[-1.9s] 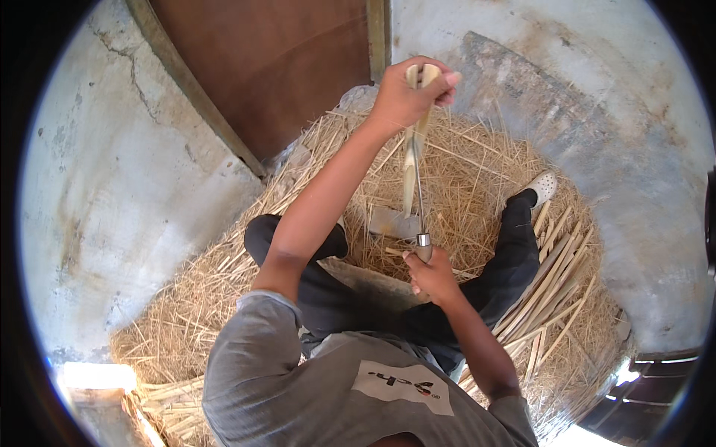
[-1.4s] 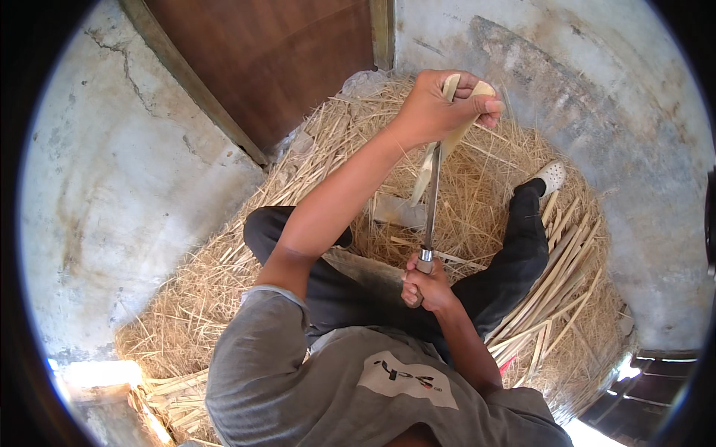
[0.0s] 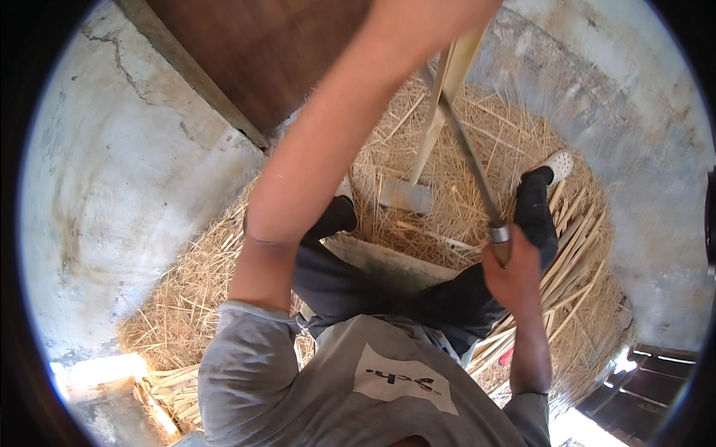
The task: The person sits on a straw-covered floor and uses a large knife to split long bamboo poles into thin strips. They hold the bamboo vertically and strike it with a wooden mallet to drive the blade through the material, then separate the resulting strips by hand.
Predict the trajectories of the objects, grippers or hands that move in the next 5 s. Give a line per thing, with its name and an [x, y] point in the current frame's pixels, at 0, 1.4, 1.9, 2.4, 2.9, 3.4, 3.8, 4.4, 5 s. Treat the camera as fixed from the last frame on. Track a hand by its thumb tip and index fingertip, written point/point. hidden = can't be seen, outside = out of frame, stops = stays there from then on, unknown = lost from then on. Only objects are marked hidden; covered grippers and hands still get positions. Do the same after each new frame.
large knife with wooden handle: [475, 173] [468, 173] [450, 200] [487, 180] [477, 164] [452, 175] [453, 185] [459, 179] [441, 177]
wide bamboo strip: [452, 84] [467, 80] [460, 142] [473, 89] [471, 69] [451, 80] [456, 89] [455, 81] [445, 92]
narrow bamboo strip: [439, 87] [454, 83] [454, 78] [456, 71] [457, 64] [434, 87] [446, 76] [436, 91] [430, 91]
left hand: outside [508, 44]/outside [497, 86]/outside [589, 10]/outside [594, 2]/outside [503, 39]/[479, 16] [505, 54]/outside outside [484, 64]/[467, 59]
right hand: [485, 243]/[495, 237] [469, 226]/[482, 229] [454, 249]/[467, 249] [493, 247]/[508, 240] [486, 247]/[501, 235] [458, 227]/[472, 225] [461, 230]/[475, 229] [466, 231]/[478, 237] [443, 216]/[453, 225]

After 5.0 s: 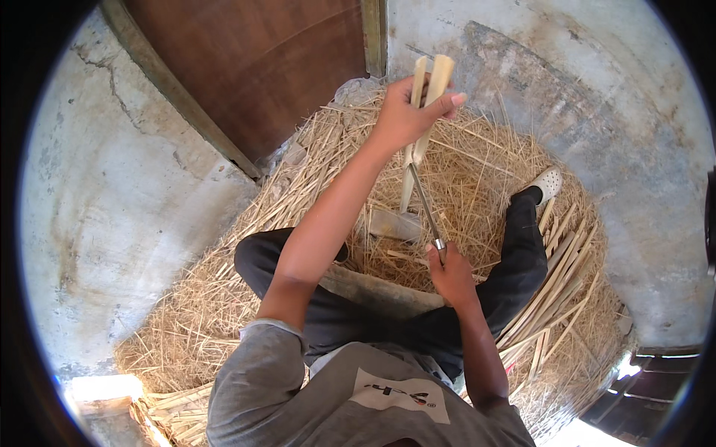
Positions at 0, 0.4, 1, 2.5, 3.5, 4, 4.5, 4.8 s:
large knife with wooden handle: [427, 209] [420, 212] [410, 234] [408, 244] [411, 243] [409, 235] [411, 239] [410, 241]
wide bamboo strip: [426, 129] [443, 126] [444, 130] [366, 128] [369, 137] [379, 115] [356, 141] [360, 141]
narrow bamboo strip: [412, 129] [423, 124] [419, 137] [375, 126] [383, 133] [398, 121] [363, 136] [372, 136]
left hand: [464, 98]/[448, 93] [472, 95]/[465, 102] [467, 104]/[463, 108] [381, 118]/[375, 115] [395, 133]/[365, 108] [408, 126]/[383, 88] [382, 125]/[343, 113] [350, 112]/[363, 117]
right hand: [430, 247]/[441, 255] [415, 245]/[413, 261] [405, 248]/[410, 258] [407, 265]/[414, 266] [411, 267]/[418, 267] [409, 260]/[417, 260] [415, 268]/[418, 266] [409, 273]/[412, 273]

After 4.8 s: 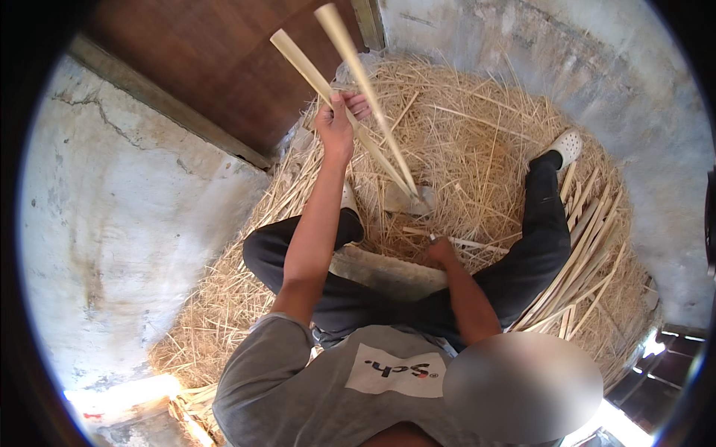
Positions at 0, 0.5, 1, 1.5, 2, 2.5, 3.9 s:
large knife with wooden handle: [426, 216] [439, 182] [421, 214] [422, 224] [420, 216] [449, 180] [508, 339]
wide bamboo strip: [351, 121] [352, 119] [348, 122] [357, 128] [350, 120] [272, 107] [553, 217]
narrow bamboo strip: [376, 112] [491, 156] stops
left hand: [334, 93]/[351, 96] [335, 86]/[354, 89] [323, 72]/[345, 84] [348, 77]/[365, 95] [342, 76]/[358, 95] [176, 91]/[219, 82] [483, 111]/[510, 134]
right hand: [428, 249]/[431, 249] [434, 222]/[437, 228] [427, 241]/[433, 240] [429, 248]/[432, 250] [423, 239]/[427, 242] [436, 223]/[438, 228] [480, 363]/[480, 368]

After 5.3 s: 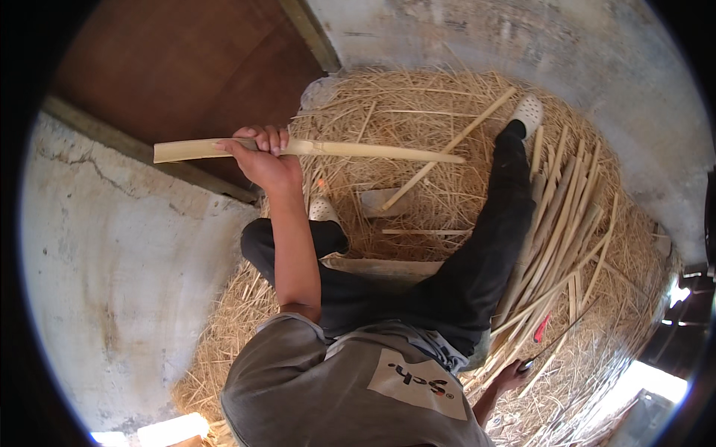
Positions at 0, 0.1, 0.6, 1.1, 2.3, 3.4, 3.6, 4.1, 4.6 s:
large knife with wooden handle: [548, 346] [557, 314] [408, 205] [429, 205] [436, 198] [552, 310] [528, 336] [501, 203] [341, 193]
wide bamboo strip: [308, 148] [286, 159] [273, 162] [280, 174] [206, 227] [306, 156] [292, 145] [288, 141] [299, 150]
narrow bamboo strip: [450, 148] [450, 148] [450, 148] [453, 144] [455, 160] [577, 261] [562, 281] hidden hidden
left hand: [216, 145]/[251, 136] [213, 156]/[251, 148] [241, 150]/[273, 154] [261, 162]/[286, 172] [148, 243]/[174, 235] [299, 149]/[321, 154] [265, 132]/[296, 129] [199, 89]/[253, 104] [231, 102]/[261, 117]
right hand: [520, 360]/[527, 363] [532, 334]/[540, 330] [401, 256]/[406, 263] [418, 206]/[423, 207] [424, 200]/[431, 204] [530, 331]/[540, 330] [506, 348]/[512, 353] [463, 271]/[472, 275] [342, 262]/[352, 254]

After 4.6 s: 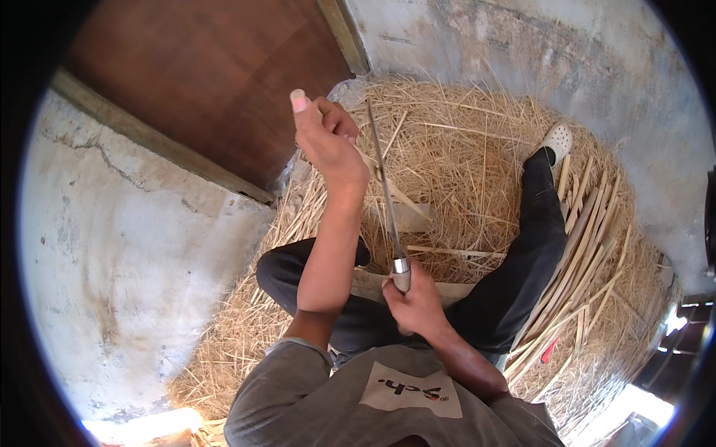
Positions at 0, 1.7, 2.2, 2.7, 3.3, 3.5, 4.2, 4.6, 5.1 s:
large knife with wooden handle: [389, 212] [405, 207] [410, 206] [416, 181] [447, 175] [421, 233] [374, 190] [400, 198] [400, 209]
wide bamboo strip: [373, 170] [389, 160] [397, 166] [391, 164] [395, 172] [393, 177] [372, 163] [382, 163] [386, 173]
left hand: [295, 98]/[327, 122] [340, 85]/[320, 56] [349, 92]/[320, 55] [347, 84]/[319, 51] [346, 90]/[363, 103] [346, 82]/[356, 106] [303, 83]/[318, 114] [330, 76]/[343, 113] [327, 68]/[344, 102]
right hand: [384, 284]/[395, 277] [411, 279]/[419, 257] [417, 269]/[428, 249] [434, 260]/[441, 240] [434, 259]/[445, 245] [427, 285]/[436, 276] [383, 274]/[393, 260] [395, 263]/[404, 246] [403, 264]/[411, 247]

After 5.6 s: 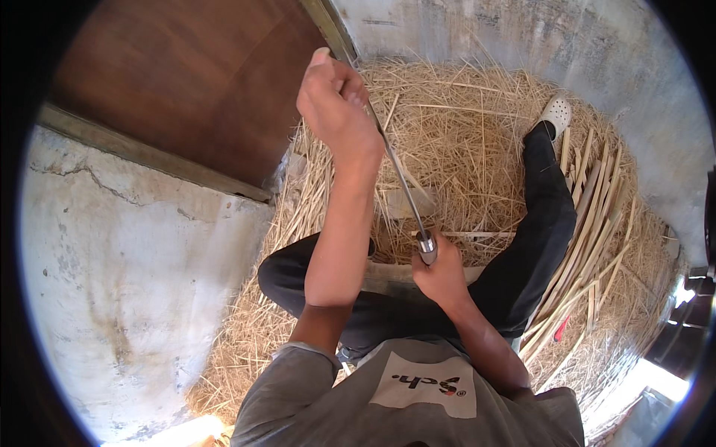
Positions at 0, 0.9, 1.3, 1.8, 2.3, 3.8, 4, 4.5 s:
large knife with wooden handle: [403, 184] [404, 183] [407, 207] [429, 214] [434, 223] [437, 201] [437, 218] [437, 219]
wide bamboo strip: [389, 154] [391, 139] [350, 138] [345, 131] [337, 135] [327, 135] [336, 131] [340, 130]
left hand: [323, 54]/[342, 85] [319, 55]/[334, 78] [270, 77]/[287, 99] [270, 81]/[287, 107] [252, 86]/[267, 110] [231, 72]/[264, 99] [241, 58]/[275, 89] [248, 50]/[279, 85]
right hand: [420, 252]/[425, 237] [416, 244]/[423, 231] [416, 242]/[417, 230] [428, 244]/[431, 238] [434, 251]/[441, 247] [443, 238]/[446, 234] [448, 247]/[451, 249] [444, 247]/[448, 245]

